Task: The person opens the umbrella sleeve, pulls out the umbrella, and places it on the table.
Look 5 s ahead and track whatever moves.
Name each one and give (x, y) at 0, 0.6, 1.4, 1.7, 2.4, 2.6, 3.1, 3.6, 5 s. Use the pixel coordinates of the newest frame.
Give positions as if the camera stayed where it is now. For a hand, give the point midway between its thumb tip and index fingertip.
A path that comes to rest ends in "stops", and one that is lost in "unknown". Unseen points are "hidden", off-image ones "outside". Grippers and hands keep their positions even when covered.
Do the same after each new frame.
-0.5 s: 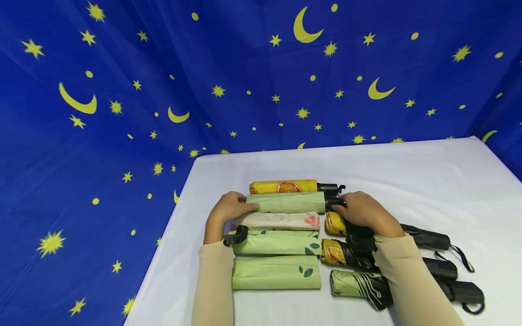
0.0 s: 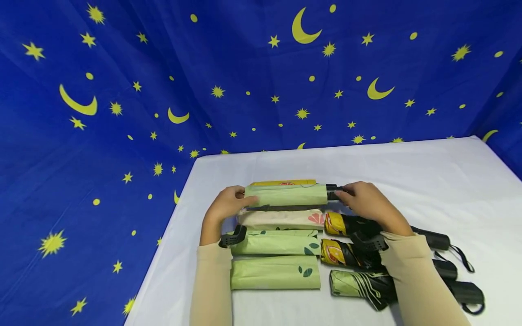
light green umbrella sleeve: (285, 195) (287, 167) (297, 168) (297, 169) (301, 168) (300, 168) (296, 168) (295, 168) (292, 168)
black and pink folded umbrella: (333, 194) (355, 163) (372, 161) (372, 161) (375, 161) (374, 162) (373, 161) (375, 160) (376, 159)
left hand: (250, 194) (235, 164) (244, 169) (243, 165) (250, 170) (249, 171) (245, 169) (244, 170) (239, 166)
right hand: (338, 198) (358, 157) (369, 151) (368, 154) (372, 154) (373, 154) (374, 154) (382, 152) (396, 148)

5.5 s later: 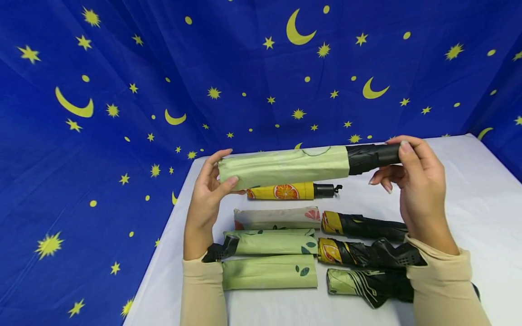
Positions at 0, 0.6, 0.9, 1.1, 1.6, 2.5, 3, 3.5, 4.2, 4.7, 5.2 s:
light green umbrella sleeve: (284, 168) (279, 168) (280, 168) (279, 168) (278, 167) (276, 167) (274, 168) (269, 168) (266, 168) (262, 166) (252, 165)
black and pink folded umbrella: (369, 158) (365, 158) (367, 158) (367, 158) (366, 156) (364, 156) (366, 157) (366, 156) (371, 156) (383, 154) (401, 154)
left hand: (230, 164) (226, 165) (226, 167) (226, 167) (226, 166) (223, 166) (221, 166) (217, 166) (214, 165) (211, 165) (205, 165)
right hand: (393, 145) (396, 143) (399, 143) (402, 143) (409, 141) (415, 139) (420, 139) (427, 138) (436, 137) (459, 136) (478, 138)

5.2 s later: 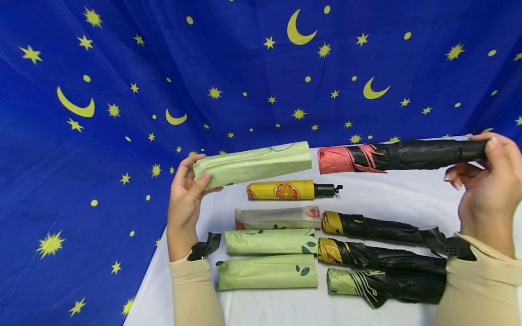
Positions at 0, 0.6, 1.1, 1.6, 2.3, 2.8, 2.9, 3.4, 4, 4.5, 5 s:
light green umbrella sleeve: (253, 165) (270, 190) (278, 199) (281, 202) stops
black and pink folded umbrella: (400, 155) (383, 180) (374, 198) (385, 207) stops
yellow orange-print umbrella sleeve: (281, 190) (281, 190) (281, 190) (281, 190) (288, 187) (285, 167) (283, 162) (279, 162) (281, 179) (285, 180) (288, 182)
black and green folded umbrella: (325, 190) (325, 190) (325, 190) (325, 190) (328, 188) (334, 163) (335, 159) (350, 153) (363, 176) (366, 178) (372, 180)
left hand: (205, 164) (237, 183) (246, 194) (242, 180) (256, 180) (245, 164) (243, 162) (241, 158) (241, 176) (246, 179) (245, 182)
right hand: (479, 138) (429, 166) (416, 192) unknown

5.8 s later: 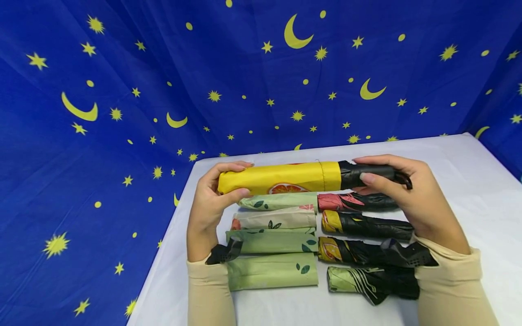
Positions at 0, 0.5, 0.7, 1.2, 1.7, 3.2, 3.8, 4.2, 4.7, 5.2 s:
yellow orange-print umbrella sleeve: (281, 178) (279, 179) (277, 178) (278, 178) (281, 175) (278, 174) (274, 174) (270, 173) (269, 173) (263, 173)
black and green folded umbrella: (359, 175) (359, 174) (360, 173) (363, 173) (368, 170) (373, 169) (376, 169) (378, 168) (383, 168) (385, 167)
left hand: (243, 181) (242, 180) (241, 180) (238, 177) (234, 174) (227, 176) (223, 175) (218, 174) (219, 174) (214, 175)
right hand: (361, 170) (366, 169) (368, 168) (377, 166) (387, 164) (407, 162) (413, 163) (420, 163) (424, 161) (428, 160)

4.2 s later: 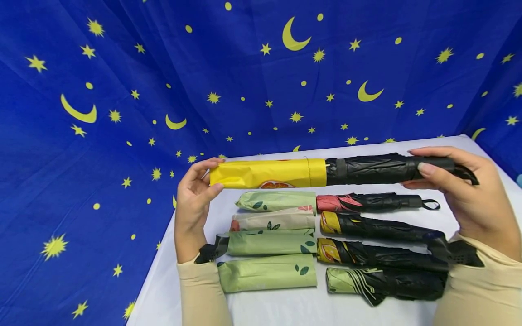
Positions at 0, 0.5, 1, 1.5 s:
yellow orange-print umbrella sleeve: (268, 174) (267, 174) (261, 174) (239, 169)
black and green folded umbrella: (375, 169) (380, 169) (383, 168) (392, 165)
left hand: (217, 175) (218, 176) (213, 176) (192, 173)
right hand: (417, 164) (421, 162) (425, 160) (444, 156)

